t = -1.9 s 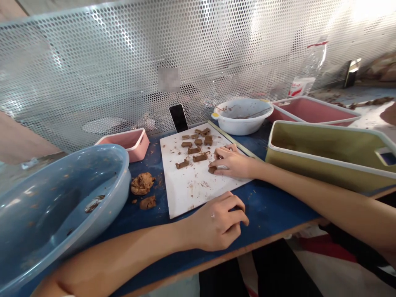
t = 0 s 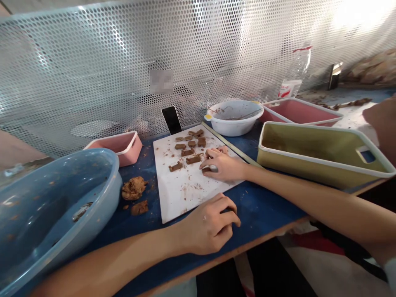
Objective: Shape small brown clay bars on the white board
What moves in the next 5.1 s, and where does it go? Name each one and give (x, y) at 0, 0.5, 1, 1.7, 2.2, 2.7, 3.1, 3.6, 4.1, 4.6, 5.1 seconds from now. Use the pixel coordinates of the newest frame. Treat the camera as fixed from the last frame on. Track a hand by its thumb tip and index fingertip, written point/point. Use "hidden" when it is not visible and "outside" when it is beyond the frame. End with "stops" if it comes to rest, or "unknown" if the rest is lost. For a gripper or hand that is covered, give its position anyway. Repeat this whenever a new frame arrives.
right hand: (202, 173)/(201, 171) (202, 174)/(202, 171) (205, 173)/(205, 169) (205, 173)/(208, 170) (208, 172)/(210, 169) (209, 171)/(210, 166) (207, 172)/(209, 171) (207, 172)/(210, 175) (208, 174)/(206, 175) (207, 174)/(204, 172) (216, 161)/(214, 158)

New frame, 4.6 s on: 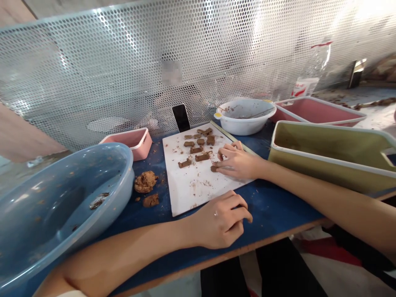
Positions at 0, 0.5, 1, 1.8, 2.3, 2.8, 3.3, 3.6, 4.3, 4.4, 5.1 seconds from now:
smaller brown clay lump: (151, 200) (151, 200) (151, 200) (151, 200) (151, 200) (159, 200) (193, 194) (194, 206) stops
left hand: (243, 218)/(253, 224) (243, 219)/(253, 224) (244, 221)/(251, 226) (247, 223)/(252, 225) (256, 267)/(254, 257) (258, 269)/(258, 255) (248, 248)/(246, 247) (245, 246)/(243, 246) (236, 233)/(243, 235) (234, 227)/(243, 230) (233, 220)/(242, 226)
right hand: (217, 171)/(213, 169) (227, 158)/(224, 156) (302, 150)/(301, 143) (223, 163)/(213, 159) (173, 196)/(171, 189) (159, 209)/(162, 196) (194, 203)/(198, 191) (196, 208)/(199, 200) (203, 202)/(192, 200) (203, 202)/(191, 199) (201, 200)/(195, 201)

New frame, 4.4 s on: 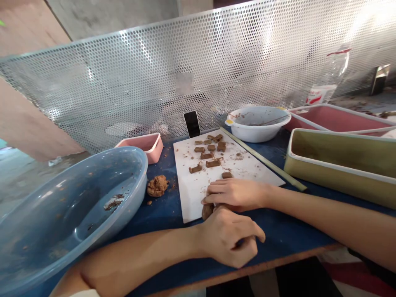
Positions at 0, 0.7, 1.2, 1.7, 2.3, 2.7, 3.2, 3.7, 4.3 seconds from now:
left hand: (251, 239)/(261, 243) (250, 231)/(260, 238) (250, 230)/(260, 237) (250, 230)/(262, 236) (262, 259)/(260, 256) (251, 233)/(263, 241) (254, 239)/(263, 245) (257, 240)/(268, 245) (298, 247)/(303, 251)
right hand: (216, 209)/(204, 205) (214, 207)/(208, 208) (216, 205)/(210, 208) (211, 205)/(208, 207) (210, 212)/(209, 213) (213, 209)/(211, 212) (209, 207)/(209, 210) (210, 189)/(216, 192) (210, 173)/(214, 176)

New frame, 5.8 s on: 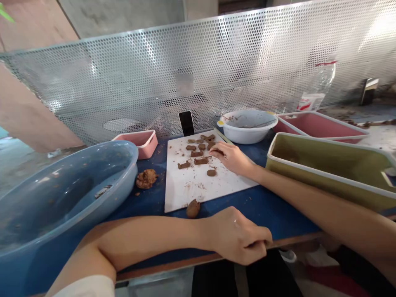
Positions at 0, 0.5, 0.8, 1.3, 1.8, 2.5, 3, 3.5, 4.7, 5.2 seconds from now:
tiny brown clay pellet: hidden (215, 154) (214, 155) (213, 156) (211, 157) hidden hidden hidden (209, 189) (209, 189)
right hand: (211, 152)/(212, 156) (214, 153)/(215, 158) (213, 153)/(214, 157) (212, 156)/(213, 160) (212, 159)/(207, 158) (213, 156)/(207, 150) (215, 152)/(207, 150) (216, 151)/(209, 154) (211, 164)/(206, 160) (212, 165)/(207, 158)

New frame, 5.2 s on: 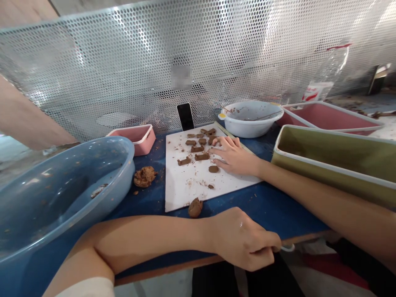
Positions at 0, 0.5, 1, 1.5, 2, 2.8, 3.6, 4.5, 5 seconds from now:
right hand: (214, 160)/(208, 154) (213, 161)/(207, 154) (213, 162)/(205, 151) (212, 161)/(207, 152) (209, 188)/(204, 182) (207, 174)/(202, 173) (208, 177)/(209, 176) (208, 173)/(210, 173) (209, 171)/(211, 171)

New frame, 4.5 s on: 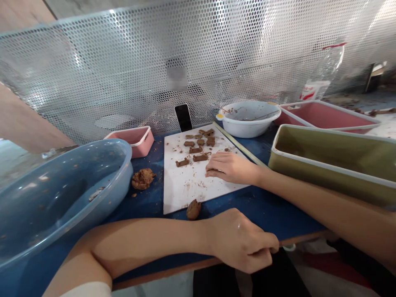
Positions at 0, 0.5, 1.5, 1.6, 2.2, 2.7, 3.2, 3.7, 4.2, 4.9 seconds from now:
right hand: (206, 175)/(208, 174) (207, 172)/(210, 172) (203, 183)/(198, 180) (204, 184)/(196, 179) (196, 167)/(192, 157) (198, 169)/(193, 160) (198, 169)/(194, 160) (198, 170)/(194, 158) (198, 169)/(195, 158) (199, 169)/(199, 162)

